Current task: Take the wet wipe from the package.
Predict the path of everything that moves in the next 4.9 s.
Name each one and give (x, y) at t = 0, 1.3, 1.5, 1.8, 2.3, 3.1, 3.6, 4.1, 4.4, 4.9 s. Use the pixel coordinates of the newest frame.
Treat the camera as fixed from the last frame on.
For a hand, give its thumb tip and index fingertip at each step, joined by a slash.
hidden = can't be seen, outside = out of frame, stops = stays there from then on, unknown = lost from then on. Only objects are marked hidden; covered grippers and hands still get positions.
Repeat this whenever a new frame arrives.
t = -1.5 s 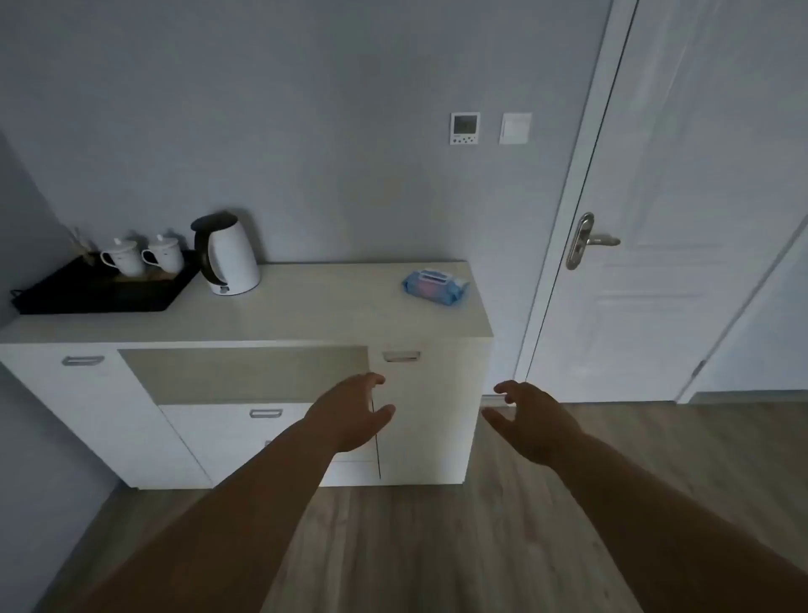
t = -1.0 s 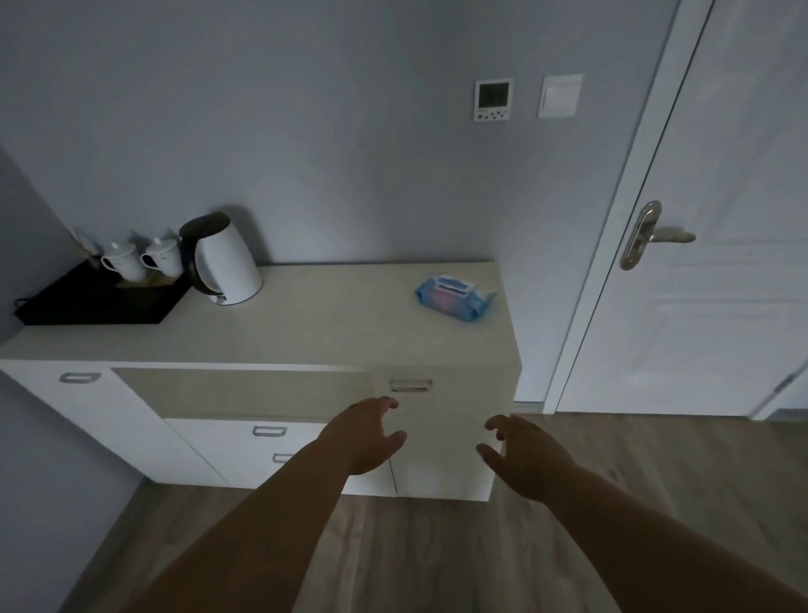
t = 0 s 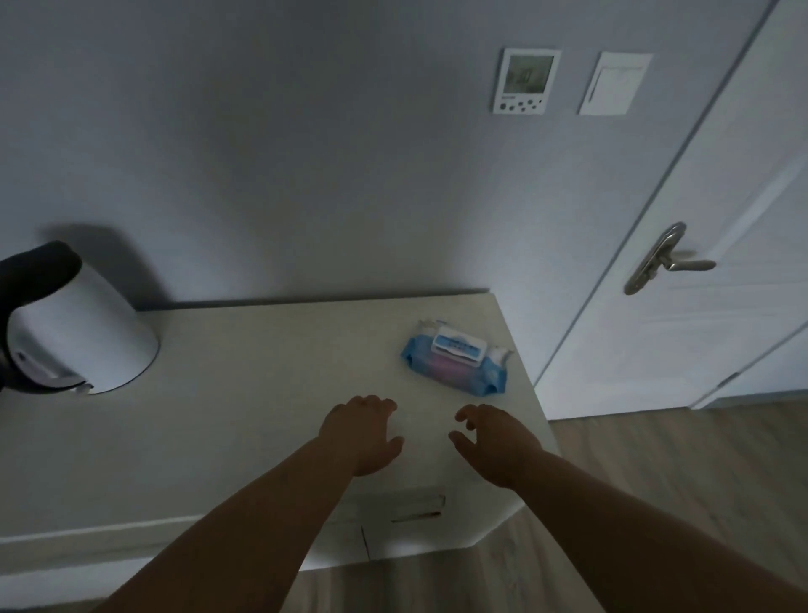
blue and pink wet wipe package: (457, 359) (452, 351) (454, 351) (454, 353) (447, 384) (448, 410) stops
left hand: (402, 434)/(392, 397) (444, 351)/(420, 327) (447, 349)/(427, 309) (453, 361)/(436, 317) (450, 390)/(423, 358) (443, 410)/(423, 380) (440, 394)/(429, 402) (429, 403)/(419, 407) stops
right hand: (451, 429)/(456, 413) (476, 349)/(478, 335) (472, 351)/(477, 326) (468, 356)/(474, 339) (464, 387)/(464, 368) (465, 416)/(464, 406) (458, 435)/(442, 406) (465, 404)/(461, 397) (461, 401)/(461, 401) (472, 382)/(471, 387)

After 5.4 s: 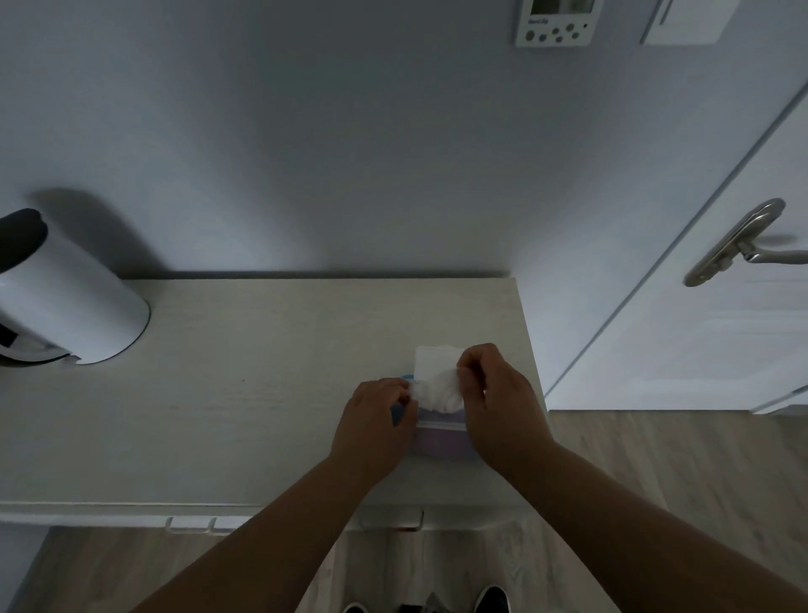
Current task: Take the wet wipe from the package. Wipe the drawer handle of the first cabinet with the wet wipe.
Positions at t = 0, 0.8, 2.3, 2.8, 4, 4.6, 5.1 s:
white wet wipe: (438, 393) (466, 427) (495, 497) (464, 494) (448, 501) (439, 540) (443, 570)
left hand: (412, 397)/(405, 409) (427, 400)/(415, 413) (428, 439)/(429, 416) (413, 469)/(420, 428) (411, 472)/(426, 426) (410, 492)/(414, 457) (436, 542)/(436, 552)
right hand: (461, 367)/(463, 375) (483, 388)/(482, 396) (483, 425)/(485, 435) (470, 430)/(469, 425) (465, 447)/(467, 431) (460, 474)/(461, 480) (457, 563)/(470, 518)

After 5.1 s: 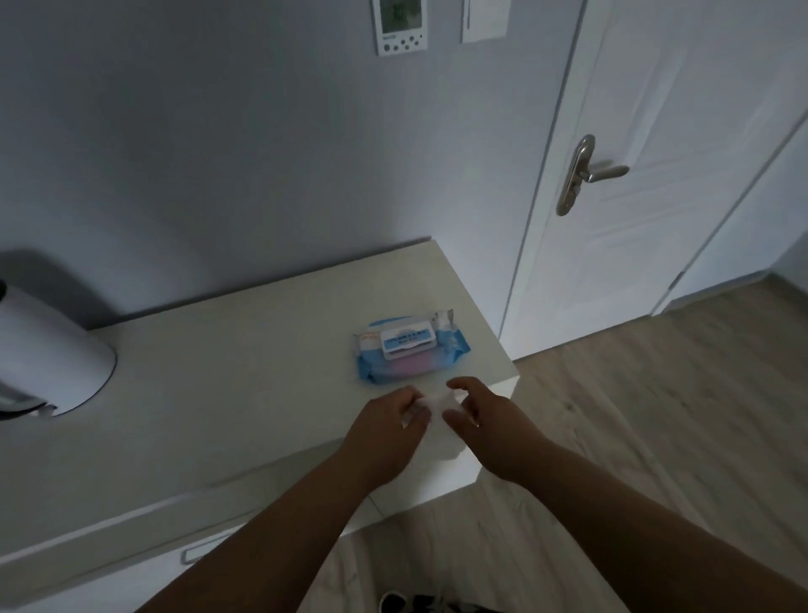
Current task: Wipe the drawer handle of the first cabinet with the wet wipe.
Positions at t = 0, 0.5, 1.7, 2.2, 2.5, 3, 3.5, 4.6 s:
white wet wipe: (437, 420) (451, 476) (392, 499) (372, 489) (393, 487) (418, 469) (424, 444) (416, 451)
left hand: (426, 403)/(428, 412) (438, 443)/(441, 457) (383, 483)/(375, 495) (359, 483)/(335, 495) (367, 482)/(344, 482) (367, 451)/(383, 416) (365, 444)/(386, 409) (364, 438)/(387, 408)
right hand: (444, 408)/(446, 383) (441, 509)/(460, 434) (415, 476)/(406, 481) (388, 459)/(382, 466) (403, 460)/(397, 463) (426, 454)/(421, 457) (428, 432)/(423, 428) (421, 437)/(418, 439)

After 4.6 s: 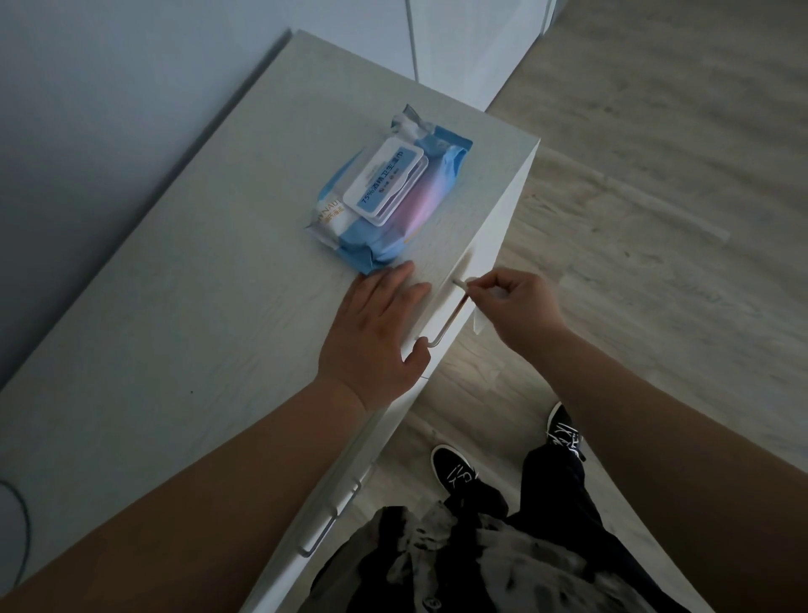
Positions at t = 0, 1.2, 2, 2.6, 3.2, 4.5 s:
white wet wipe: (477, 306) (468, 301) (476, 318) (457, 338) (466, 327) (474, 315)
right hand: (472, 288)/(471, 292) (463, 278)/(465, 286) (479, 287)/(474, 290) (467, 306)/(467, 307) (478, 299)/(471, 289) (475, 291)/(466, 285)

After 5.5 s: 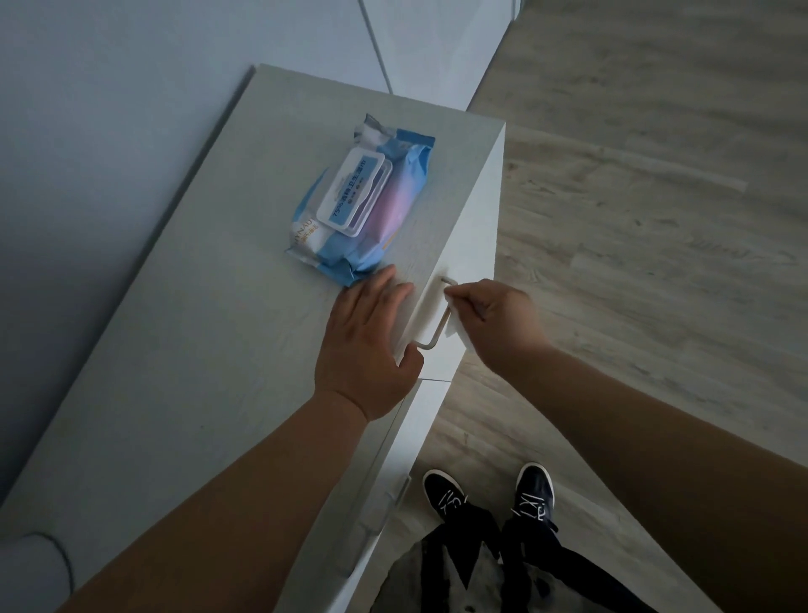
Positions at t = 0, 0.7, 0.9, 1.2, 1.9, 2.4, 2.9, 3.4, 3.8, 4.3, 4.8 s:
white wet wipe: (456, 317) (456, 327) (447, 353) (450, 340) (435, 370) (426, 370) (409, 367) (405, 369) (405, 369) (414, 365) (443, 354)
left hand: (407, 343)/(403, 286) (407, 344)/(403, 286) (406, 346)/(403, 286) (405, 348)/(403, 287) (403, 347)/(404, 285) (403, 348)/(403, 286) (379, 386)/(389, 318) (382, 383)/(390, 317) stops
right hand: (454, 295)/(444, 292) (455, 303)/(445, 297) (443, 327)/(434, 320) (451, 313)/(441, 309) (434, 343)/(426, 336) (437, 343)/(436, 343) (428, 340)/(435, 345) (418, 342)/(430, 354) (416, 341)/(420, 358) (416, 344)/(420, 346) (450, 330)/(455, 331)

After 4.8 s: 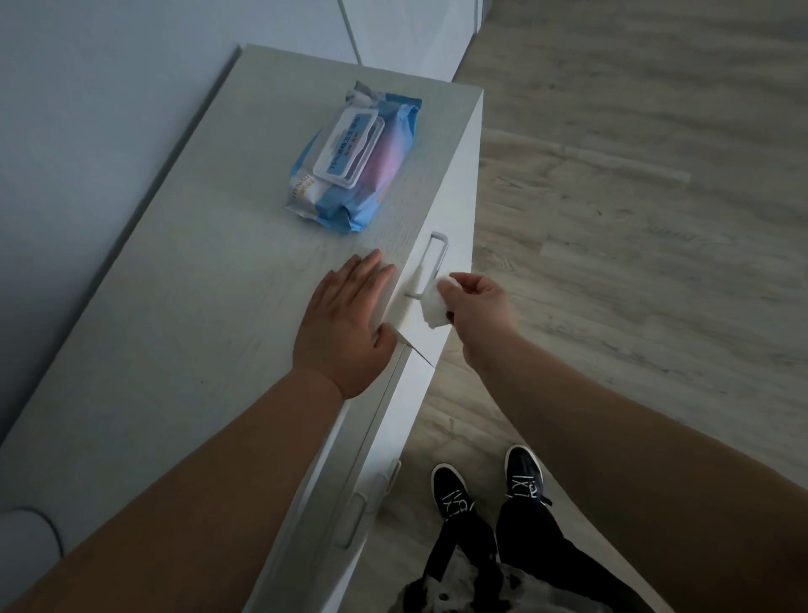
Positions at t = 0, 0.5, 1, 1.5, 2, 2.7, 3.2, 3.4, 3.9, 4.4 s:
white wet wipe: (436, 303) (439, 276) (444, 270) (444, 277) (453, 252) (453, 258) (443, 248) (446, 250) (450, 252) (454, 250)
left hand: (381, 323)/(385, 265) (392, 296)/(388, 242) stops
right hand: (441, 280)/(446, 281) (446, 254)/(449, 257) (452, 247)/(453, 256) (451, 256)/(449, 258) (461, 231)/(451, 230) (458, 236)/(448, 241) (439, 225)/(436, 232) (446, 229)/(450, 243) (444, 231)/(447, 243) (455, 225)/(450, 235)

